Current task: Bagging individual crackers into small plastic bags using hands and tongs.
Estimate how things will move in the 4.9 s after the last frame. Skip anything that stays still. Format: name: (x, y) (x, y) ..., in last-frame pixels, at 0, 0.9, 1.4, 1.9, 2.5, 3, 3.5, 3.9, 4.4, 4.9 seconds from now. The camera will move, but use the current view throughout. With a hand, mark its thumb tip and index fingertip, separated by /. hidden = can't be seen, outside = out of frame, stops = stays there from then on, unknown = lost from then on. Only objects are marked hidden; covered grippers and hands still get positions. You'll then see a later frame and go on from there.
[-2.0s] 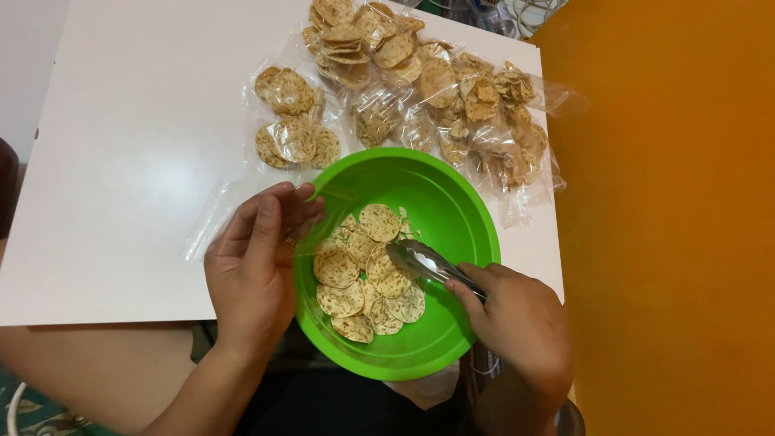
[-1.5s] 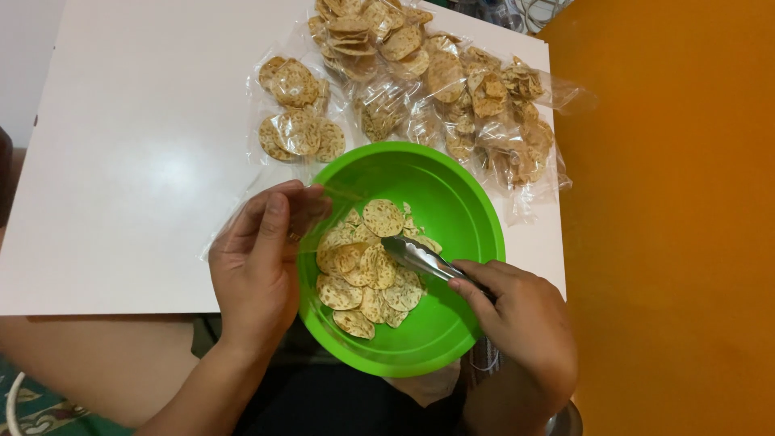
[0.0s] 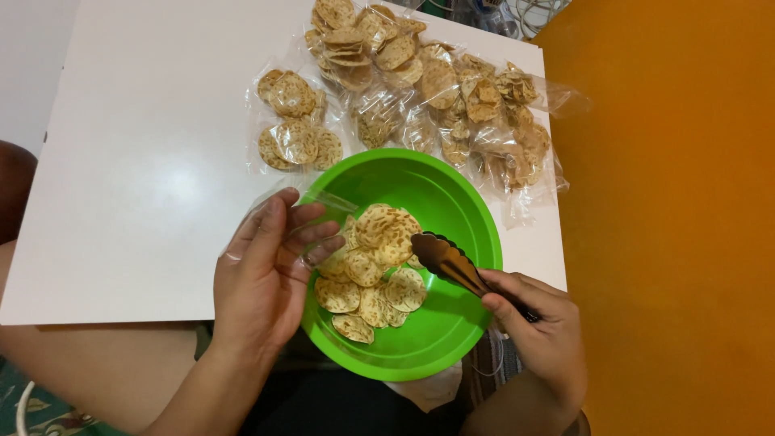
metal tongs: (466, 274) (440, 276) (421, 265) (420, 265) (451, 249) (440, 269) (444, 248) (488, 265) (460, 273) (431, 262)
small clear plastic bag: (294, 230) (312, 232) (325, 229) (316, 227) (310, 209) (316, 203) (315, 204) (294, 187) (330, 213) (340, 220)
stack of round crackers: (394, 236) (358, 241) (334, 236) (335, 227) (283, 206) (280, 202) (277, 204) (250, 188) (312, 209) (321, 221)
stack of round crackers: (375, 218) (375, 218) (375, 218) (375, 218) (375, 218) (375, 218) (398, 220) (439, 221) (399, 237) (366, 215)
left hand: (272, 209)/(292, 195) (328, 235)/(335, 215) (384, 270)/(387, 248) (314, 241)/(306, 173) (277, 210)/(323, 201) (315, 227)/(334, 206) (313, 226)/(326, 201) (292, 211)/(298, 181) (349, 240)/(350, 202) (363, 242)/(369, 227)
right hand: (486, 301)/(483, 274) (456, 303)/(454, 272) (436, 300)/(438, 267) (435, 296)/(435, 265) (463, 281)/(469, 252) (441, 288)/(451, 253) (458, 270)/(469, 248) (509, 296)/(503, 278) (482, 303)/(478, 279) (452, 292)/(450, 265)

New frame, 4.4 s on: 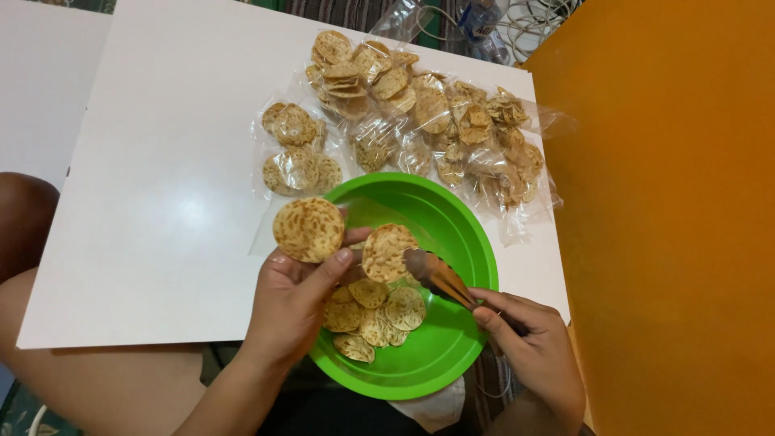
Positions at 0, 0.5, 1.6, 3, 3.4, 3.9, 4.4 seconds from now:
metal tongs: (455, 287) (425, 277) (422, 294) (467, 274) (454, 271) (451, 274) (436, 273)
small clear plastic bag: (325, 233) (334, 239) (274, 239) (265, 236) (282, 238) (287, 236) (310, 239)
stack of round crackers: (308, 229) (317, 240) (230, 247) (216, 242) (242, 243) (248, 243) (275, 245)
stack of round crackers: (389, 253) (354, 234) (271, 230) (264, 230) (292, 233) (292, 229) (318, 238)
stack of round crackers: (368, 291) (368, 291) (368, 291) (406, 245) (393, 242) (387, 244) (367, 242)
left hand: (343, 257)/(344, 221) (357, 260)/(364, 245) (293, 242)/(304, 217) (280, 244)/(295, 228) (308, 250)/(318, 228) (311, 242)/(331, 235) (340, 255)/(342, 237)
right hand: (478, 316)/(473, 292) (446, 306)/(444, 279) (436, 312)/(446, 292) (486, 304)/(481, 277) (472, 300)/(470, 273) (472, 304)/(470, 275) (452, 301)/(454, 272)

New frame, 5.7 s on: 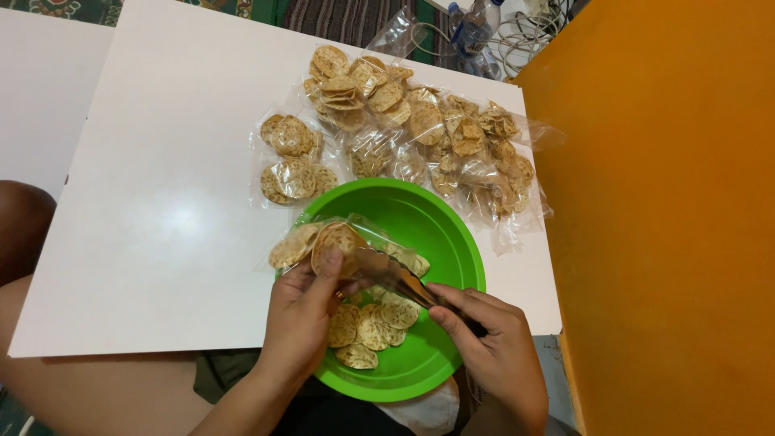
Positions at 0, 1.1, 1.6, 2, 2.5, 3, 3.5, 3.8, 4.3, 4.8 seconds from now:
metal tongs: (412, 287) (526, 273) (577, 277) (475, 268) (401, 300) (407, 276) (411, 260) (470, 257) (499, 293) (453, 289)
small clear plastic bag: (339, 248) (352, 261) (393, 285) (308, 233) (308, 240) (307, 239) (305, 239) (306, 239) (335, 254) (356, 260)
stack of round crackers: (294, 246) (290, 244) (344, 283) (259, 252) (259, 256) (259, 256) (258, 256) (260, 255) (279, 257) (308, 264)
stack of round crackers: (317, 240) (306, 237) (360, 284) (275, 252) (278, 256) (278, 256) (277, 257) (278, 256) (299, 258) hidden
stack of round crackers: (339, 248) (349, 258) (385, 289) (303, 247) (304, 251) (304, 251) (302, 251) (304, 251) (328, 264) (339, 264)
stack of round crackers: (347, 261) (347, 261) (347, 261) (347, 261) (347, 261) (347, 261) (367, 240) (416, 218) (428, 257) (380, 262)
left hand: (334, 254)/(363, 254) (302, 266)/(311, 228) (354, 291)/(352, 245) (269, 255)/(255, 210) (271, 262)/(256, 217) (271, 262)/(258, 216) (268, 261)/(256, 218) (270, 259)/(259, 215) (294, 268)/(285, 218) (326, 275)/(318, 227)
right hand: (432, 316)/(430, 287) (444, 282)/(459, 235) (498, 285)/(511, 234) (503, 299)/(471, 293) (408, 327)/(415, 277) (419, 299)/(423, 264) (427, 281)/(434, 258) (480, 285)/(488, 260) (511, 327)/(512, 294) (470, 321)/(467, 288)

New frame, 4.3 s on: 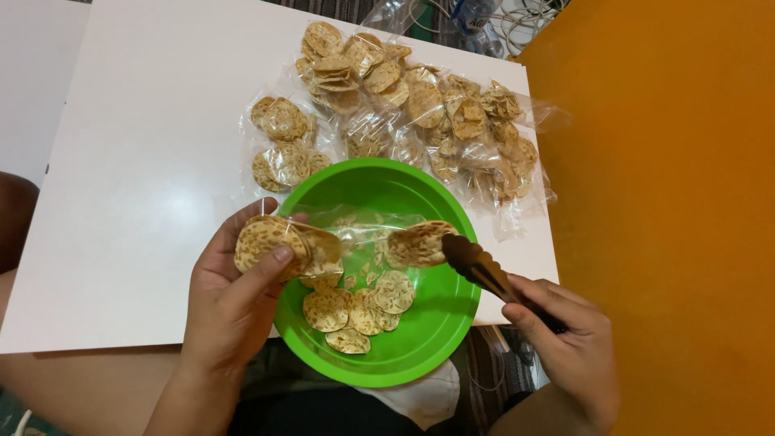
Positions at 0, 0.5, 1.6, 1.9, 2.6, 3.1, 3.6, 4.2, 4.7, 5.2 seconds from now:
metal tongs: (494, 279) (447, 276) (473, 248) (480, 249) (477, 250) (476, 248) (470, 249) (534, 245) (487, 223) (511, 218)
green plastic bowl: (378, 272) (378, 272) (378, 272) (378, 272) (378, 272) (378, 272) (378, 272) (321, 269) stops
small clear plastic bag: (325, 242) (345, 248) (223, 184) (233, 181) (269, 164) (258, 159) (238, 165) stops
stack of round crackers: (266, 246) (297, 252) (175, 212) (188, 200) (238, 167) (227, 158) (208, 163) stops
stack of round crackers: (420, 243) (370, 250) (205, 188) (221, 187) (272, 165) (263, 158) (246, 166) stops
left hand: (281, 257)/(271, 205) (315, 264)/(306, 214) (183, 214)/(170, 168) (198, 199)/(184, 178) (249, 169)/(239, 158) (242, 163)/(219, 150) (245, 178)/(227, 161) (221, 264)/(203, 213) (221, 267)/(190, 220) (228, 267)/(207, 246)
right hand: (506, 313)/(507, 280) (465, 307)/(461, 275) (487, 273)/(472, 291) (495, 273)/(475, 287) (491, 276)/(473, 294) (491, 277)/(472, 290) (481, 287)/(478, 258) (495, 266)/(507, 245) (462, 249)/(492, 222) (492, 243)/(519, 221)

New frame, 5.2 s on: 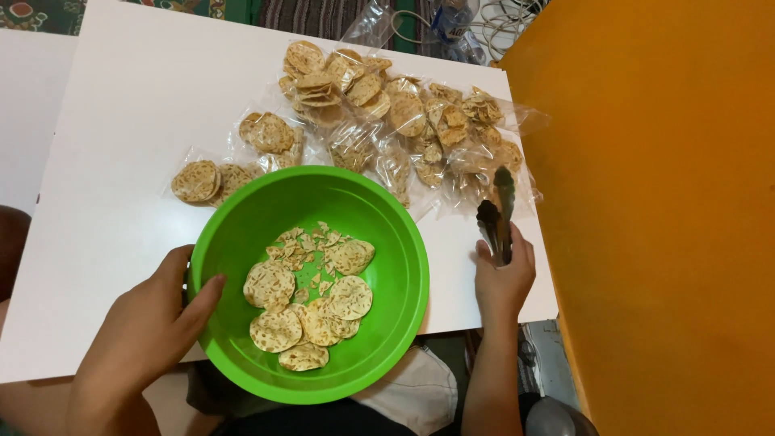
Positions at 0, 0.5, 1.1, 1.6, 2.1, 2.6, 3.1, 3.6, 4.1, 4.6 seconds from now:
metal tongs: (499, 224) (478, 227) (596, 266) (572, 266) (561, 257) (485, 244) (453, 251) (427, 237) (431, 240) (437, 242)
green plastic bowl: (309, 285) (310, 284) (457, 307) (427, 308) (359, 291) stops
small clear plastic bag: hidden hidden (237, 226) (246, 232) (214, 244) (358, 290) (349, 289) (364, 306) (358, 313) (367, 312)
left hand: (216, 284)/(195, 265) (219, 283)/(193, 260) (402, 356)/(389, 309) (267, 248)/(227, 224) (213, 254)/(218, 236) (351, 294)/(377, 299) (348, 289)/(356, 270) (355, 294)/(355, 276) (306, 269)/(342, 263) (329, 276)/(351, 265)
right hand: (481, 249)/(507, 226) (476, 264)/(488, 223) (547, 286)/(556, 257) (516, 290)/(530, 258) (500, 264)/(534, 240) (391, 294)/(415, 222) (393, 286)/(405, 229) (373, 296)/(397, 223) (386, 285)/(393, 230) (390, 279)/(399, 236)

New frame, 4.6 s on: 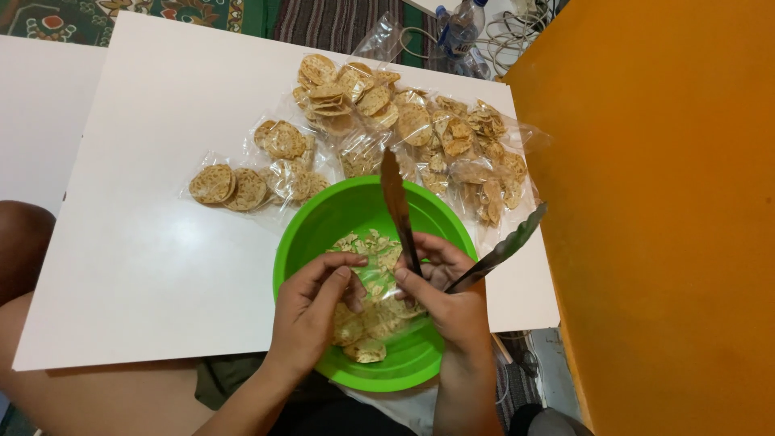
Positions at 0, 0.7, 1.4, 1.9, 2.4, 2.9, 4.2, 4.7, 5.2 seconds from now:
metal tongs: (446, 242) (456, 245) stops
small clear plastic bag: (381, 305) (380, 297) (375, 298) (371, 296) (353, 277) (333, 266) (344, 272) (338, 259) (335, 257)
left hand: (343, 274)/(364, 264) (341, 266)/(364, 256) (355, 276)/(371, 273) (341, 268)/(356, 262) (376, 315)/(377, 283) (358, 292)/(346, 249) (379, 305)/(386, 298) (373, 295)/(374, 285) (371, 296)/(365, 285)
right hand: (401, 277)/(409, 236) (409, 275)/(416, 234) (401, 277)/(415, 229) (399, 295)/(410, 234) (407, 280)/(416, 235) (400, 288)/(412, 239) stops

